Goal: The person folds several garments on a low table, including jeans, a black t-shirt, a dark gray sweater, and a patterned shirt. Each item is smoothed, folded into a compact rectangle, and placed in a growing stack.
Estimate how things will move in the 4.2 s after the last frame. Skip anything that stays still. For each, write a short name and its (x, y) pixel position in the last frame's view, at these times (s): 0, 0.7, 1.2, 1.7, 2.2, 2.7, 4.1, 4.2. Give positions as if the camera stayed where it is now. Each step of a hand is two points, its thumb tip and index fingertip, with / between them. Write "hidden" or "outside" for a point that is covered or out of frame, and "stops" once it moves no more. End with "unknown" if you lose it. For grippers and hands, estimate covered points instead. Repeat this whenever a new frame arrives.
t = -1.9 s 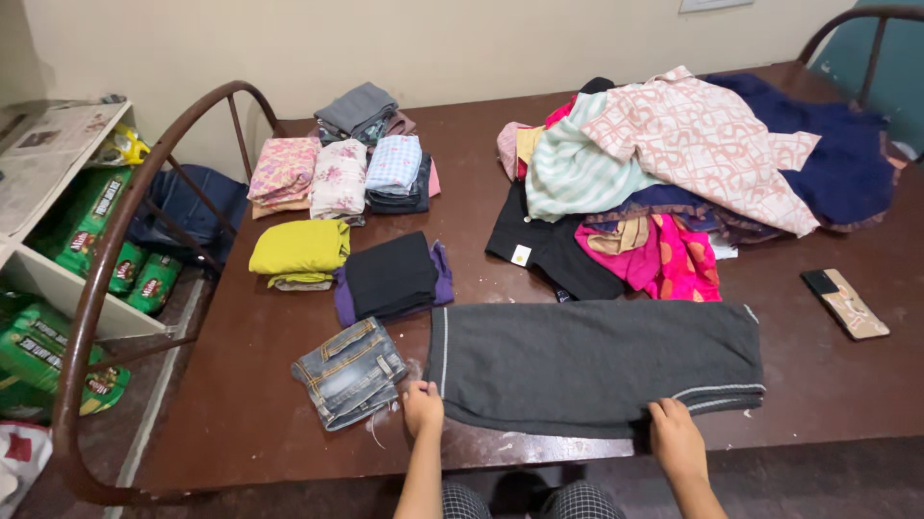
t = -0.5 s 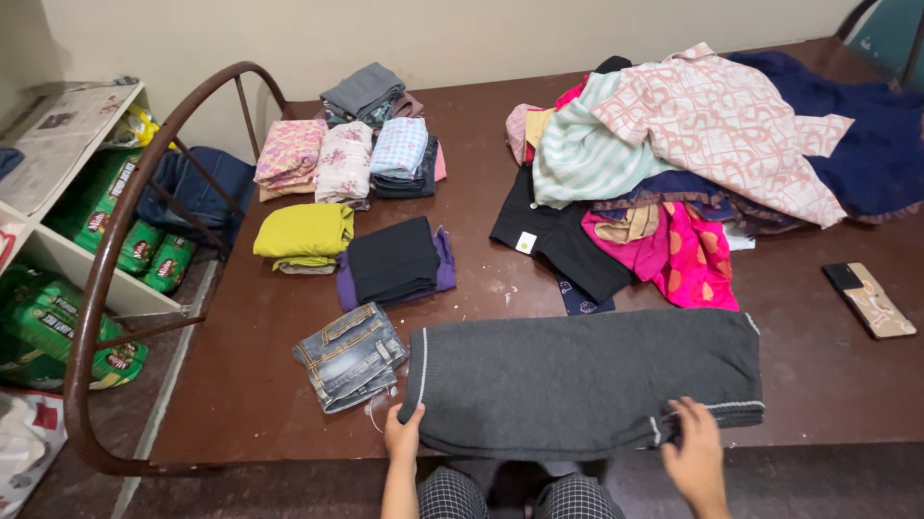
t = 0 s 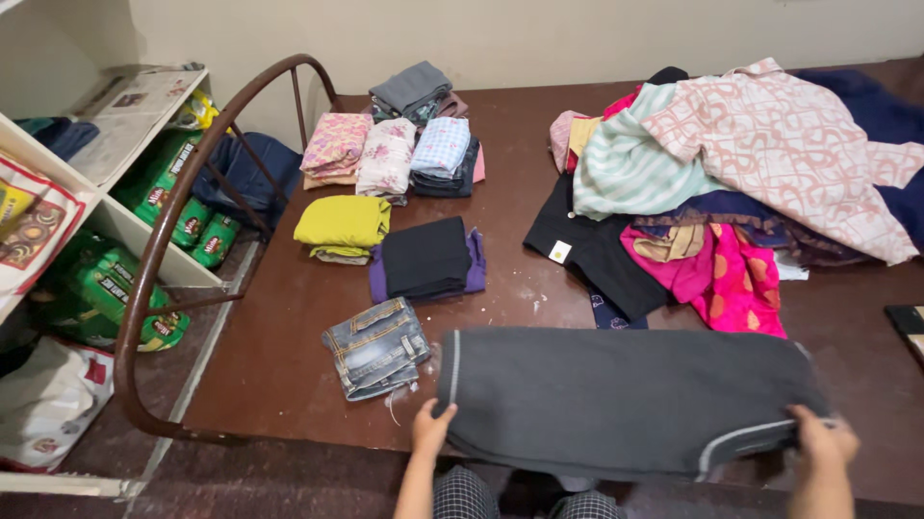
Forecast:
dark gray pants with white trim: (624, 401) (591, 391) (585, 390) (592, 396) (642, 384) (566, 394) (580, 383) (585, 384)
left hand: (459, 397)/(437, 388) (491, 411)/(477, 409) (501, 421)/(481, 412) (499, 433)/(496, 394) (452, 420)/(457, 383) (464, 422)/(469, 386) (615, 433)/(623, 400) (624, 435)/(635, 403)
right hand: (784, 393)/(814, 398) (534, 447)/(538, 401) (623, 462)/(634, 420) (535, 402)/(528, 358) (833, 354)/(846, 314) (590, 385)/(596, 347) (578, 422)/(565, 414) (594, 416)/(576, 413)

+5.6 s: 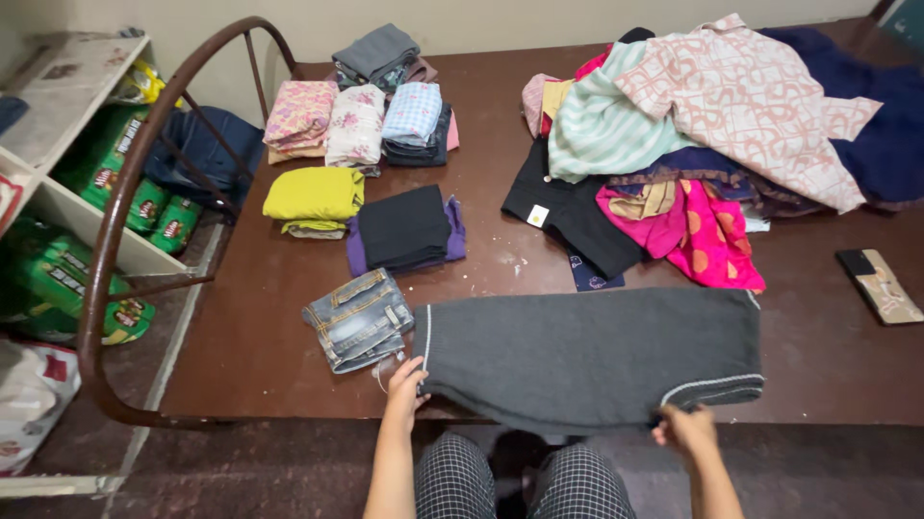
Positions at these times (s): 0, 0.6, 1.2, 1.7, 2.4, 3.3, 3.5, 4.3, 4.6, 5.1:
dark gray pants with white trim: (589, 356) (589, 344) (583, 336) (596, 337) (519, 339) (523, 348) (523, 350) (539, 345) (515, 349) (506, 349)
left hand: (427, 371)/(424, 355) (405, 357)/(409, 349) (435, 361)/(432, 374) (448, 355)/(441, 347) (455, 365)/(448, 364) (456, 366)/(452, 357) (457, 366)/(452, 358) (436, 365)/(436, 356) stops
right hand: (648, 391)/(662, 402) (679, 355)/(666, 366) (668, 370)/(709, 374) (703, 329)/(722, 323) (509, 389)/(497, 356) (496, 396)/(482, 354) (490, 382)/(480, 338) (610, 302)/(629, 288) (508, 375)/(486, 349) (531, 359)/(529, 333)

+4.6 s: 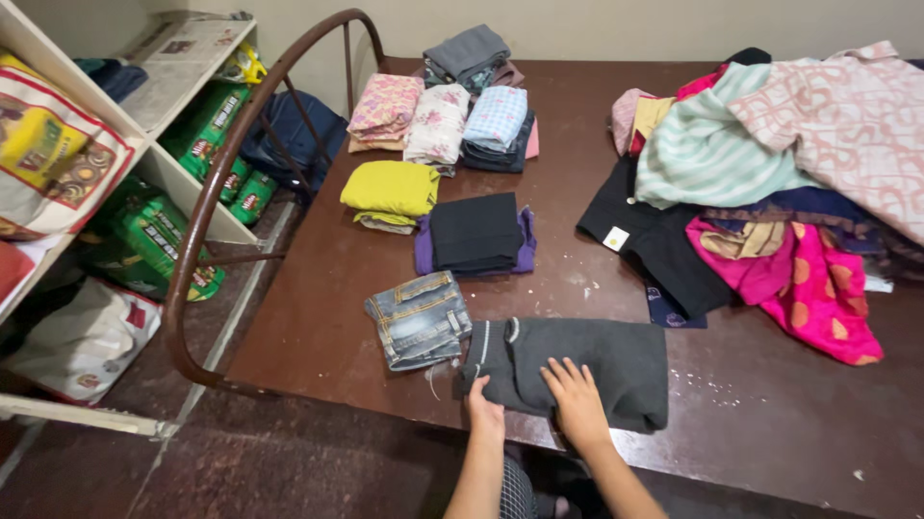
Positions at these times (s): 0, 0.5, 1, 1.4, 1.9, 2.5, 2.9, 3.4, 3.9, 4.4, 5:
dark gray pants with white trim: (572, 368) (564, 368) (618, 373) (571, 367) (565, 375) (654, 401) (634, 381) (649, 370) (650, 369) (620, 370) (625, 367)
left hand: (485, 372)/(483, 362) (491, 369)/(482, 357) (646, 419)/(674, 391) (507, 359)/(499, 349) (491, 379)/(480, 374) (490, 373)/(480, 364) (494, 339)/(476, 333) (644, 445)/(654, 390) (558, 381)/(547, 330) (519, 381)/(496, 357) (508, 369)/(502, 359)
right hand: (563, 395)/(543, 365) (591, 382)/(592, 354) (613, 424)/(613, 407) (613, 403)/(628, 368) (563, 389)/(552, 354) (817, 436)/(838, 436) (749, 427)/(798, 439) (696, 395)/(678, 394) (631, 355)/(619, 352) (587, 381)/(605, 374) (586, 411)/(580, 370)

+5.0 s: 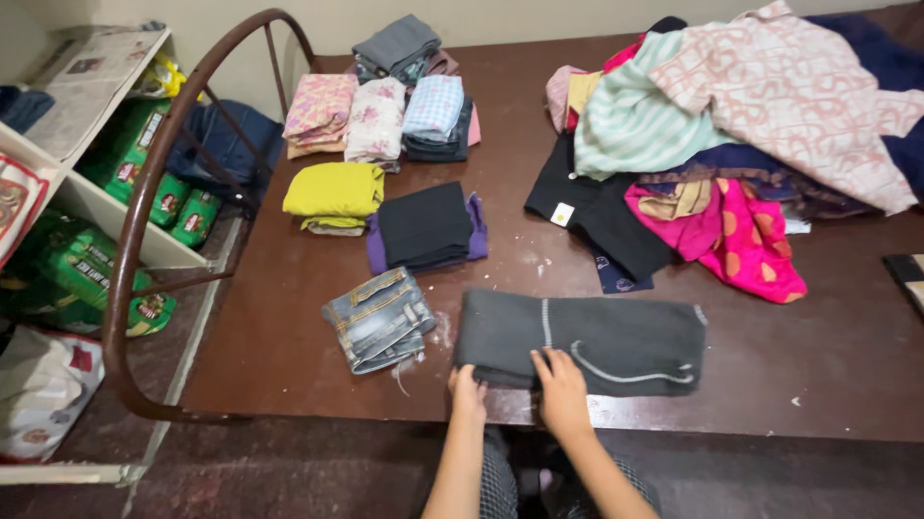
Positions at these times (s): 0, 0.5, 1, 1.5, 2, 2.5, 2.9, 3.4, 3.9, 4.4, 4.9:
dark gray pants with white trim: (580, 342) (590, 342) (593, 344) (597, 341) (602, 348) (592, 342) (542, 301) (528, 316) (462, 327) (459, 311) (453, 288)
left hand: (473, 358)/(467, 349) (612, 396)/(601, 369) (575, 390)/(604, 354) (587, 366)/(589, 329) (600, 410)/(620, 366) (614, 399)/(611, 347) (497, 362)/(506, 352) (543, 388)/(544, 351) (518, 382)/(505, 341) (521, 364)/(502, 326) (580, 348)/(581, 301)
right hand: (547, 388)/(537, 350) (621, 367)/(595, 353) (631, 357)/(635, 344) (630, 409)/(634, 399) (647, 370)/(671, 357) (624, 353)/(628, 341) (544, 373)/(533, 330) (575, 364)/(580, 323) (510, 346)/(505, 314) (584, 369)/(598, 339) (626, 285)/(632, 283)

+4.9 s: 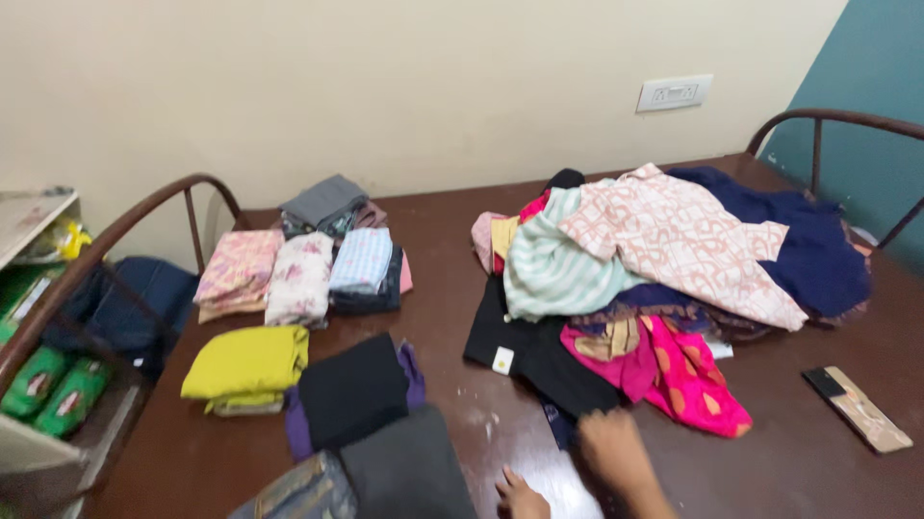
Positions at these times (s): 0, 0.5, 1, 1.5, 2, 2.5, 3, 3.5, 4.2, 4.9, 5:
pink and white patterned shirt: (681, 238) (675, 252) (664, 456) outside outside outside outside outside outside outside outside
left hand: outside/(541, 459) (528, 479)/(525, 418) outside/(507, 461) outside/(493, 510) outside/(401, 512) outside outside outside outside/(473, 461) outside outside
right hand: (585, 438)/(590, 434) (593, 271)/(592, 257) outside (771, 483)/(710, 453) (843, 494)/(834, 453) outside/(555, 495) (637, 502)/(625, 465) outside/(659, 486) (645, 510)/(624, 427) outside/(694, 487) outside/(711, 509)

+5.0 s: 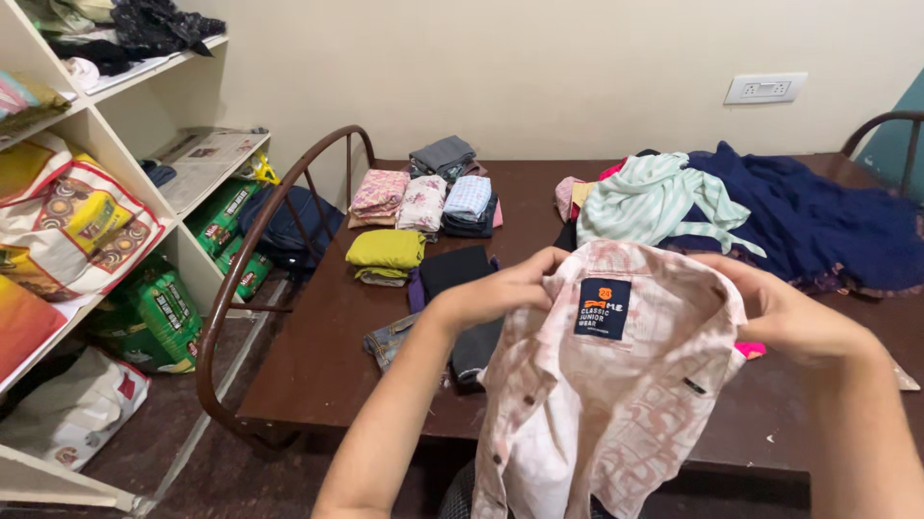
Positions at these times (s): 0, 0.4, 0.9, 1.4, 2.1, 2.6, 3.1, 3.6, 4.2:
pink and white patterned shirt: (603, 382) (615, 354) (615, 318) (618, 371) (614, 352) (608, 326) (608, 305) (640, 316) (673, 309)
left hand: (550, 299)/(580, 268) (582, 270)/(573, 222) (572, 260)/(577, 223) (582, 276)/(600, 263) (623, 235)/(609, 200) (584, 215)/(573, 184) (595, 192)/(584, 172) (630, 211)/(601, 198) (631, 201)/(632, 195)
right hand: (708, 331)/(674, 266) (681, 301)/(672, 274) (669, 262)/(673, 244) (713, 333)/(664, 261) (632, 262)/(643, 233) (639, 366)/(644, 327) (660, 393)/(643, 362) (595, 380)/(620, 369) (874, 464)/(894, 447)

